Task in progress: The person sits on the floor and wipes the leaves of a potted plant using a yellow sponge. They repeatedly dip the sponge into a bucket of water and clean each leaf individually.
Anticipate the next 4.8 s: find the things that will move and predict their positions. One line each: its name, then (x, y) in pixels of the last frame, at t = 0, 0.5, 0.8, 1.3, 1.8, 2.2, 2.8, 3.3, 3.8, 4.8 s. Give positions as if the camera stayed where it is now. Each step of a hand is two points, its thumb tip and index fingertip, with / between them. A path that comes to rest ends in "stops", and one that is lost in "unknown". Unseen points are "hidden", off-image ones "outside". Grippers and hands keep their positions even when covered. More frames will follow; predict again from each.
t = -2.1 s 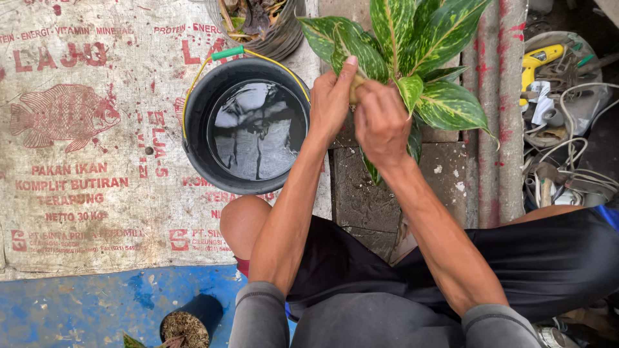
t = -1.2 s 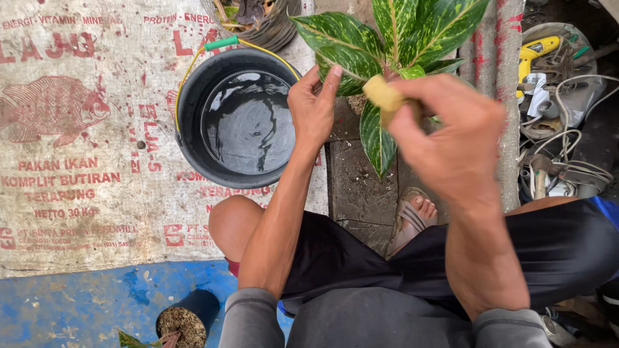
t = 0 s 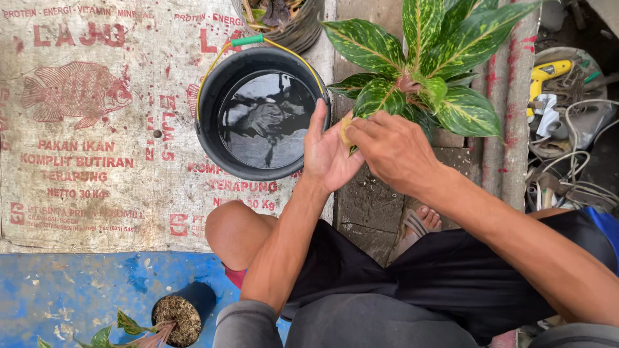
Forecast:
yellow sponge: (346, 131) (350, 144) (347, 159) (379, 175) (515, 60) (456, 52) (401, 84) (404, 87) (410, 110) (410, 66)
left hand: (318, 102)/(374, 103) (316, 102)/(378, 98) (355, 115)/(377, 108) (350, 117)/(344, 120) (406, 119)/(407, 110) (407, 86)/(408, 85) (392, 108)/(400, 84) (373, 88)/(404, 83) (362, 75)/(381, 73) (415, 63)/(397, 80)
right hand: (369, 144)/(359, 129) (371, 158)/(354, 139) (370, 179)/(356, 155) (399, 191)/(391, 176) (540, 61)/(531, 38) (469, 57)/(464, 40) (417, 85)/(412, 80) (420, 97)/(411, 87) (438, 111)/(427, 104) (416, 69)/(413, 60)

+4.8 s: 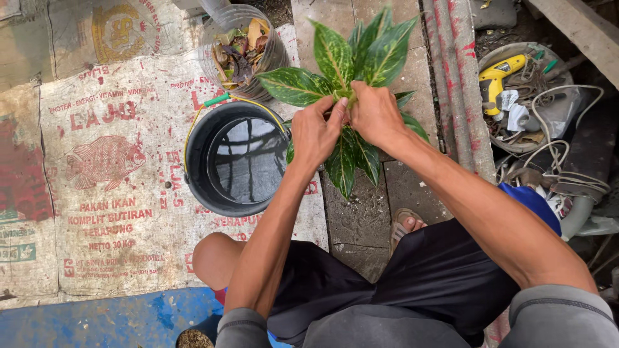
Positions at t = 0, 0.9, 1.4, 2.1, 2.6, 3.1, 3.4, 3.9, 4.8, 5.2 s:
yellow sponge: (352, 100) (353, 93) (353, 89) (443, 70) (366, 119) (362, 101) (363, 98) (455, 81) (338, 136) (335, 160)
left hand: (344, 100)/(336, 115) (339, 102)/(337, 87) (341, 92)/(349, 88) (327, 195)/(329, 191) (357, 138)/(354, 116) (365, 130)/(350, 106) (367, 126)/(350, 100) (308, 169)/(319, 164) (331, 161)/(336, 153) (310, 155)/(323, 148)
right hand: (356, 102)/(354, 94) (354, 100)/(354, 76) (359, 96)/(356, 70) (461, 63)/(465, 42) (366, 115)/(374, 98) (365, 109)/(370, 92) (370, 103)/(373, 87) (475, 75)/(467, 59) (351, 147)/(338, 131) (338, 155)/(324, 153)

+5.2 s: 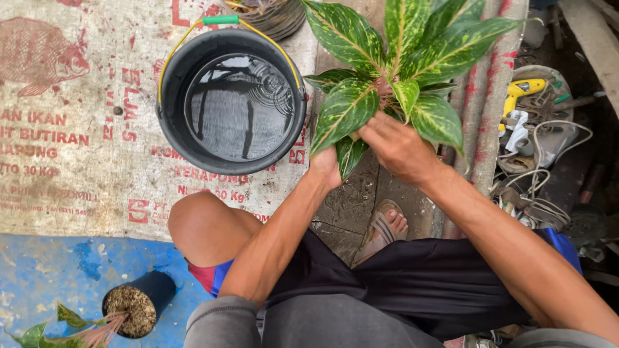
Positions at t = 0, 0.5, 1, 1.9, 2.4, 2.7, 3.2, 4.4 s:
yellow sponge: (377, 132) (363, 164) (350, 196) (396, 108) (370, 111) (352, 152) (412, 184) (420, 133)
left hand: (335, 118)/(351, 114) (333, 113)/(356, 111) (351, 128)/(359, 123) (348, 121)/(358, 122) (351, 127)/(369, 112) (341, 124)/(359, 123) (360, 135)/(358, 124) (388, 131)/(395, 127)
right hand: (380, 127)/(367, 120) (378, 121)/(376, 119) (372, 201)/(360, 192) (399, 121)/(404, 107) (377, 124)/(373, 114) (363, 163)/(357, 151) (420, 187)/(420, 181) (422, 129)/(414, 121)

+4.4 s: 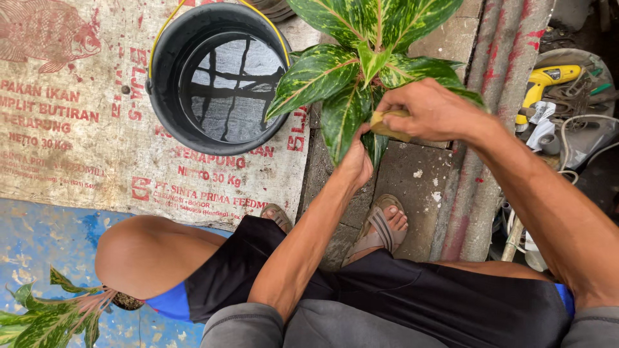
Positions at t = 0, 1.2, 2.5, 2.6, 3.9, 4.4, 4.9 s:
yellow sponge: (389, 125) (343, 143) (397, 124) (388, 114) hidden hidden hidden
left hand: (367, 122)/(376, 118) (315, 109)/(343, 102) (369, 137)/(363, 106) (360, 135)/(357, 113) (340, 112)/(353, 114) (338, 115)/(354, 112) (341, 112)/(358, 108)
right hand: (389, 120)/(384, 111) (361, 141)/(348, 138) (399, 128)/(401, 124) (392, 114)/(393, 108) (360, 147)/(355, 141) (367, 116)/(373, 121) (369, 130)/(374, 133)

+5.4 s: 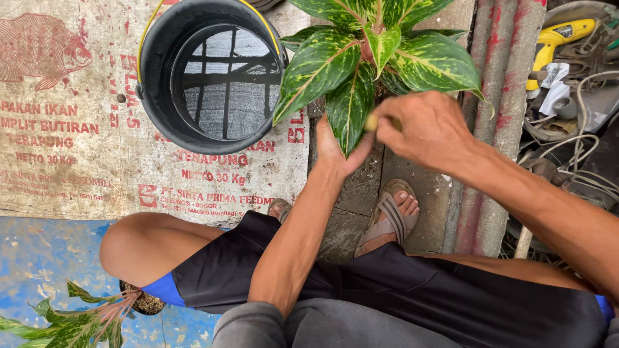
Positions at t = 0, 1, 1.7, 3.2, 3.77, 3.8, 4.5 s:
left hand: (338, 102)/(357, 98) (327, 115)/(335, 103) (331, 77)/(338, 66) (351, 111)/(359, 95) (348, 120)/(356, 97) (348, 120)/(357, 98) (319, 105)/(356, 91)
right hand: (384, 122)/(377, 118) (418, 136)/(423, 132) (398, 105)/(404, 104) (369, 114)/(369, 106) (377, 110)/(364, 102) (377, 111)/(363, 102) (366, 114)/(358, 100)

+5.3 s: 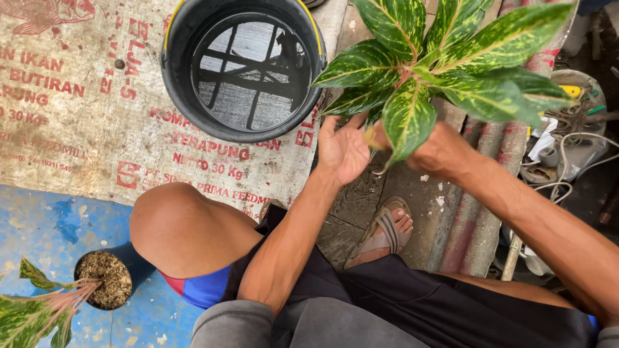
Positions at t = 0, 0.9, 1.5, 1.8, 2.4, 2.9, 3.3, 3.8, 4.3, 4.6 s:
yellow sponge: (371, 137) (404, 141) hidden hidden hidden hidden (384, 114) (377, 122) (369, 131) (366, 143)
left hand: (339, 105)/(378, 99) (375, 118)/(385, 103) (398, 145)/(410, 116) (395, 108)/(396, 111) (375, 107)/(385, 108) (364, 100)/(377, 93) (362, 99)/(377, 92) (370, 108)/(383, 100) (370, 111)/(388, 118) (371, 110)/(393, 116)
right hand: (405, 140)/(382, 133) (423, 143)/(416, 134) (447, 124)/(450, 116) (420, 121)/(421, 120) (398, 118)/(397, 106) (401, 119)/(406, 109) (395, 125)/(398, 120) (409, 107)/(410, 103) (379, 140)/(375, 129) (376, 153)/(373, 145)

